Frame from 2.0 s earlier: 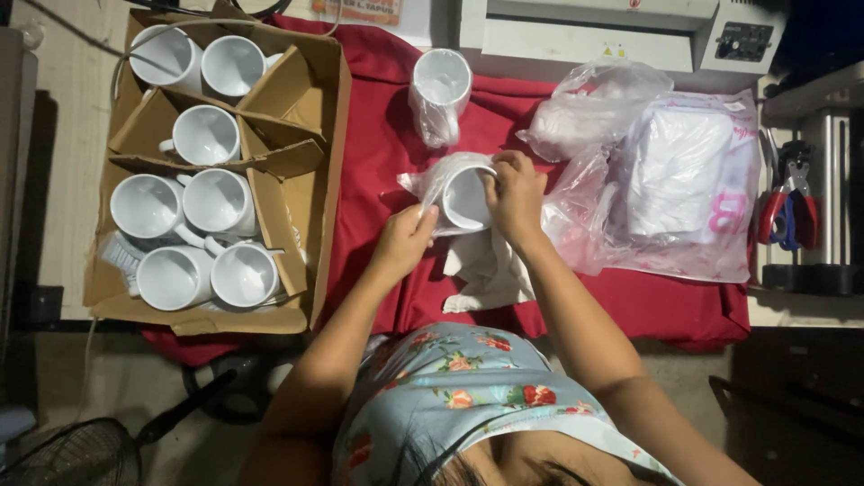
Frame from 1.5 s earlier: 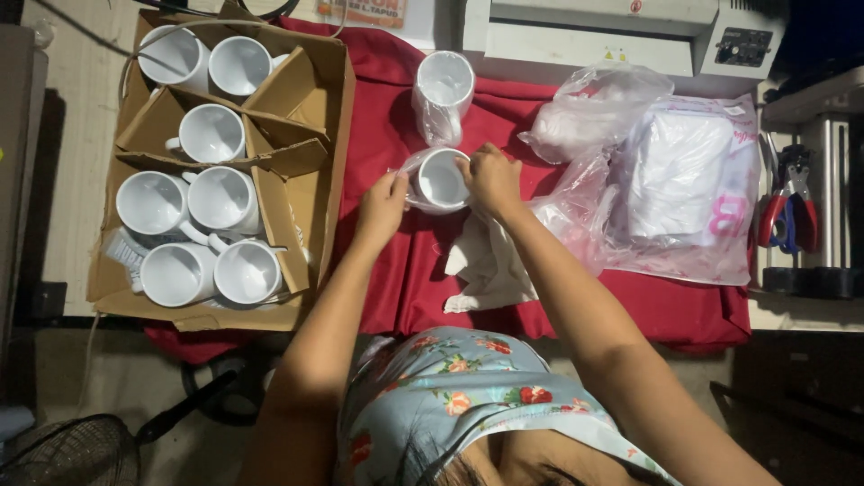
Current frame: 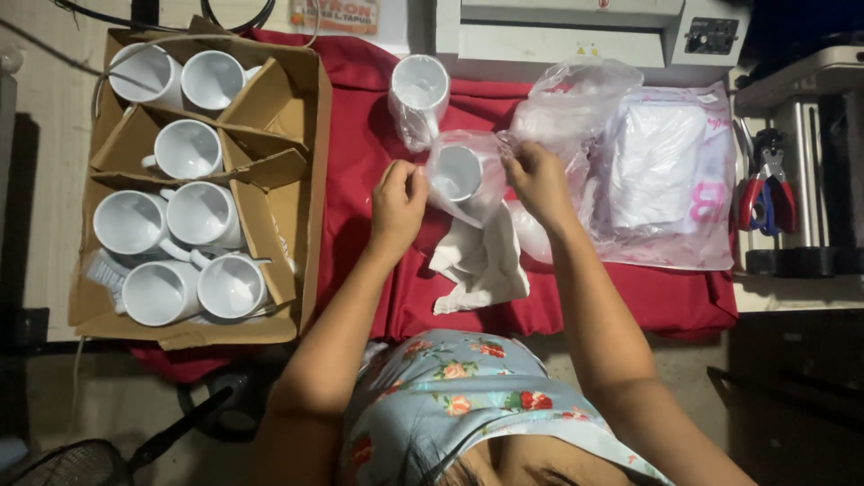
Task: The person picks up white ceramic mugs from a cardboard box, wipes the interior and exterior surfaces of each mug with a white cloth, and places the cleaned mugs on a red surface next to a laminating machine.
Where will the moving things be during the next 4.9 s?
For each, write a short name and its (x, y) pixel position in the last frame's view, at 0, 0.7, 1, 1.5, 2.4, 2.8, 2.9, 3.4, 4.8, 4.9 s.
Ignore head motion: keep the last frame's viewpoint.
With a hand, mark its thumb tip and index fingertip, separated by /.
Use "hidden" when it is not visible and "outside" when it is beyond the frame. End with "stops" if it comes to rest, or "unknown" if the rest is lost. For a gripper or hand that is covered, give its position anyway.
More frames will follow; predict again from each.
white ceramic mug: (456, 177) (456, 177) (456, 177) (454, 180) (456, 199) (486, 171) (484, 150) (455, 122) (447, 107) (447, 107)
clear plastic bag: (466, 175) (458, 170) (458, 180) (454, 184) (455, 204) (480, 173) (477, 149) (454, 128) (447, 114) (447, 114)
clear plastic bag: hidden hidden hidden hidden hidden hidden hidden hidden (653, 214) (597, 214)
left hand: (420, 168)/(417, 173) (455, 220)/(456, 186) (460, 234)/(459, 189) (443, 192)/(444, 193) (449, 197)/(451, 199) (401, 214)/(402, 209) (409, 217)/(411, 214) (413, 220)/(416, 216) (528, 228)/(518, 220) (515, 223)/(506, 220)
right hand: (506, 158)/(512, 168) (470, 207)/(463, 174) (463, 212)/(457, 199) (460, 181)/(450, 149) (458, 183)/(460, 174) (505, 169)/(512, 178) (503, 155)/(511, 163) (469, 127)/(479, 126) (670, 212)/(677, 197) (626, 206)/(631, 191)

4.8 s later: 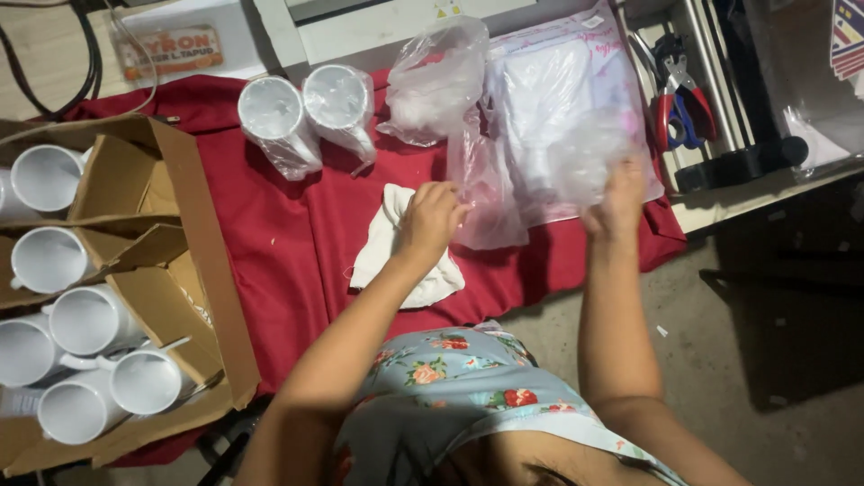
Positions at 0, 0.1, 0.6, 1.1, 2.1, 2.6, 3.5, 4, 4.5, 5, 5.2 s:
clear plastic bag: (589, 159) (532, 176) (334, 216) (293, 230) (225, 226) (257, 242) (259, 275) (248, 304) (256, 322) (224, 326) (235, 308)
white ceramic mug: (49, 178) (49, 178) (49, 178) (49, 178) (49, 178) (49, 178) (49, 178) (49, 178) (82, 262) (13, 265) (67, 225)
left hand: (466, 209)/(455, 203) (451, 208)/(441, 206) (282, 247)/(269, 241) (289, 237)/(289, 228) (337, 248)/(293, 233) (277, 243)/(273, 242) (298, 269)/(292, 258) (313, 275)/(311, 271) (311, 288)/(310, 283) (301, 277)/(296, 270) (306, 277)/(302, 268)
right hand: (604, 153)/(607, 136) (559, 159)/(560, 143) (403, 173)/(397, 173) (395, 173)/(392, 175) (358, 181)/(349, 181) (366, 180)/(372, 140) (370, 191)/(362, 201) (164, 197)/(162, 180) (163, 199)/(169, 187) (138, 168)/(144, 157) (202, 138)/(208, 139)

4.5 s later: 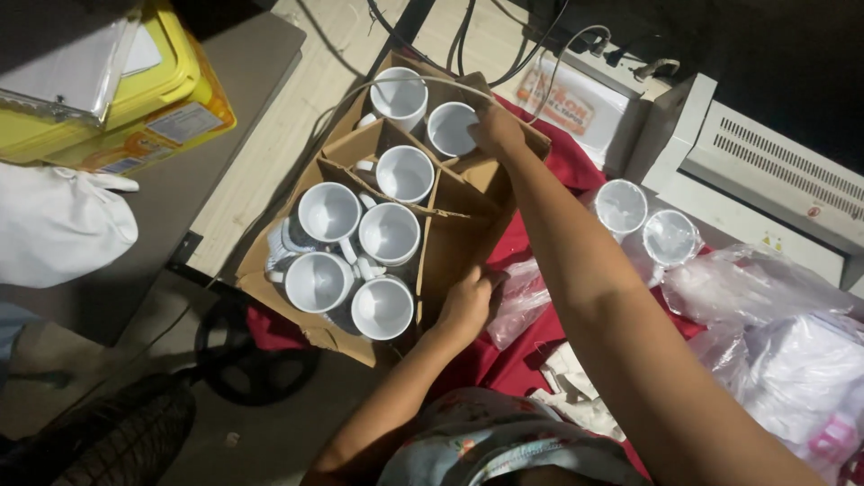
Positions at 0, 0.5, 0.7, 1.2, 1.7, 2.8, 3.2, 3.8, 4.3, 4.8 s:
clear plastic bag: (517, 302) (533, 297) (553, 297) (627, 372) stops
white ceramic mug: (454, 130) (482, 118) (549, 146) (603, 301) (569, 307) (588, 310) (596, 307) (617, 327) (636, 351) (630, 358)
white cloth: (576, 392) (576, 392) (576, 392) (576, 392) (577, 403) (614, 374) (619, 360) (576, 366) (562, 390) (576, 386)
left hand: (489, 289)/(491, 285) (508, 283)/(510, 275) (511, 287)/(514, 278) (564, 302)/(557, 291) (551, 268)/(565, 294) (582, 314)/(567, 291) (590, 308)/(579, 286) (609, 341)/(583, 288) (612, 358)/(619, 312) (618, 375)/(604, 313)
right hand: (472, 126)/(480, 123) (518, 112)/(524, 109) (586, 151)/(582, 153) (608, 329)/(601, 324) (609, 358)/(633, 356) (527, 354)/(560, 322) (534, 347)/(551, 340) (557, 342)/(559, 319) (592, 357)/(599, 334) (556, 357)/(563, 336)

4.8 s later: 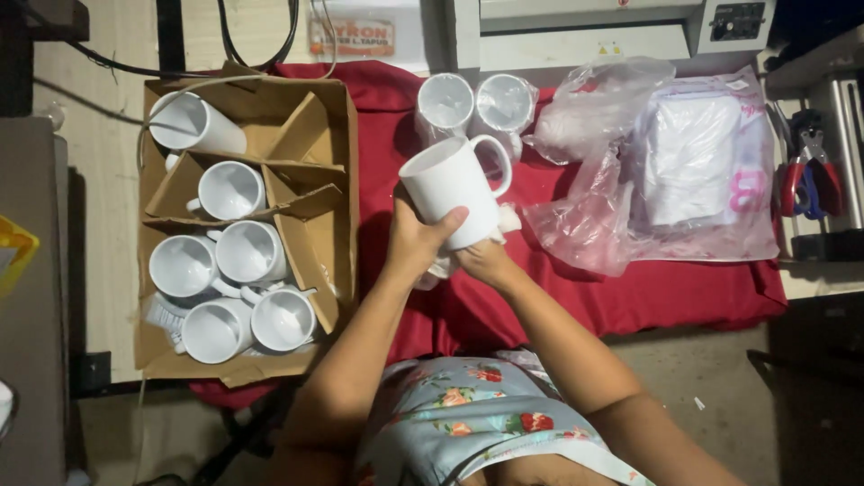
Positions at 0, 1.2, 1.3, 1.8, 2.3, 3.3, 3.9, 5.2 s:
white ceramic mug: (451, 192) (471, 192) (465, 192) (389, 162) (391, 166) (408, 171) (460, 192) (449, 188)
white cloth: (470, 243) (478, 272) (482, 267) (505, 202) (530, 201) (512, 196) (483, 265) (491, 233)
left hand: (462, 211)/(426, 174) (446, 220)/(454, 192) (440, 214)/(450, 189) (304, 173)/(379, 152) (310, 191)/(377, 161) (319, 196)/(395, 164) (417, 228)/(429, 180) (479, 245)/(413, 173)
right hand: (450, 235)/(439, 216) (488, 207)/(469, 188) (491, 202)/(467, 184) (553, 198)/(517, 178) (571, 204)/(549, 180) (560, 186)/(526, 173) (531, 198)/(464, 189) (500, 164)/(488, 145)

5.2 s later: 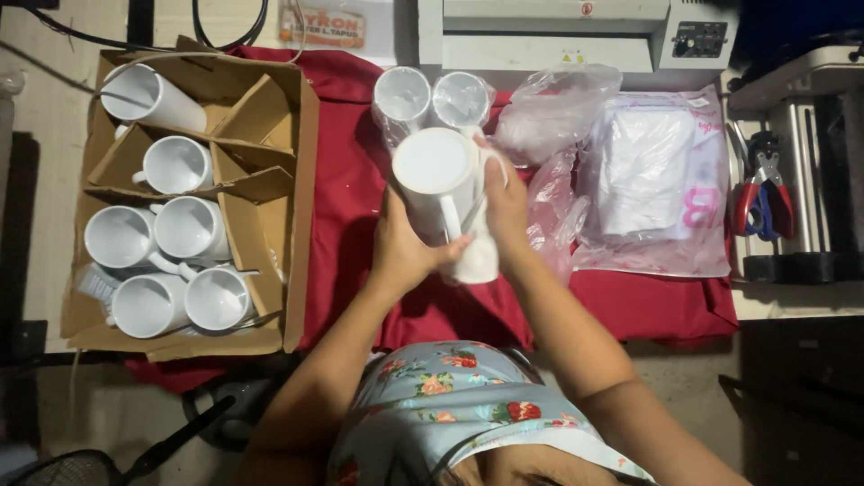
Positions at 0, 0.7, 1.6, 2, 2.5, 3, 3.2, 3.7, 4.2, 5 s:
white ceramic mug: (437, 182) (446, 191) (451, 196) (463, 171) (463, 180) (451, 169) (447, 176) (472, 197) (441, 176) (442, 165)
white cloth: (478, 229) (490, 226) (494, 234) (485, 227) (485, 239) (502, 181) (485, 176) (513, 202) (514, 188) (481, 210)
left hand: (465, 240)/(402, 166) (455, 242)/(419, 169) (405, 151)/(407, 157) (460, 183)/(421, 151) (470, 224)/(429, 140) (464, 215)/(421, 132) (459, 218)/(424, 139) (467, 237)/(447, 154) (448, 189)/(436, 150) (384, 149)/(446, 143)
right hand: (489, 162)/(478, 143) (496, 156)/(480, 138) (505, 145)/(477, 142) (512, 151)/(485, 148) (508, 151)/(486, 142) (495, 181)/(489, 157) (473, 188)/(462, 167) (511, 130)/(485, 123) (518, 126)/(499, 119) (479, 155)/(476, 130)

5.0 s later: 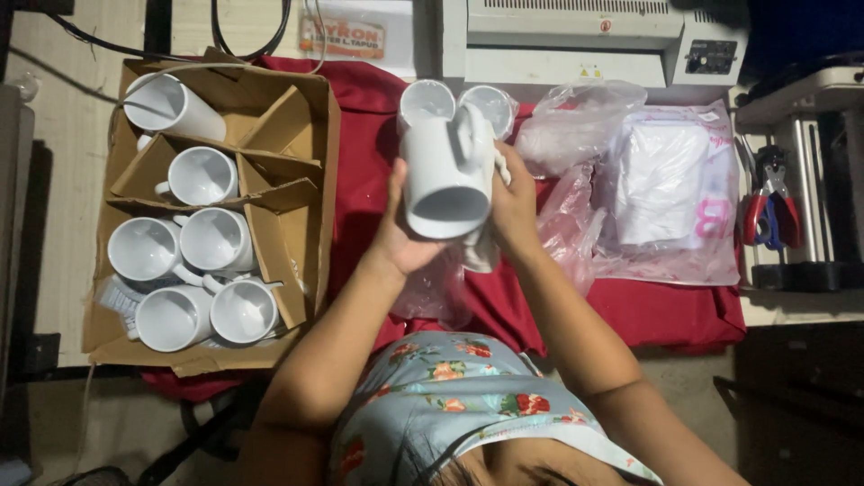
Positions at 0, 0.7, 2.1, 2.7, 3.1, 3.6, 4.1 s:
clear plastic bag: (433, 288) (433, 288) (433, 288) (433, 288) (433, 288) (434, 278) (446, 166)
white ceramic mug: (447, 178) (435, 177) (479, 193) (462, 194) (447, 196) (494, 198) (485, 190)
white cloth: (487, 223) (472, 207) (516, 238) (495, 254) stops
left hand: (391, 161)/(451, 157) (389, 159)/(442, 161) (445, 179)/(465, 178) (434, 178)/(456, 182) (440, 190)/(423, 194) (417, 255)/(413, 251) (392, 205)/(392, 195)
right hand: (483, 170)/(481, 146) (480, 162)/(472, 150) (517, 149)/(507, 138) (529, 183)/(528, 171) (481, 216)/(480, 178) (518, 207)/(504, 218) (505, 197)/(507, 220)

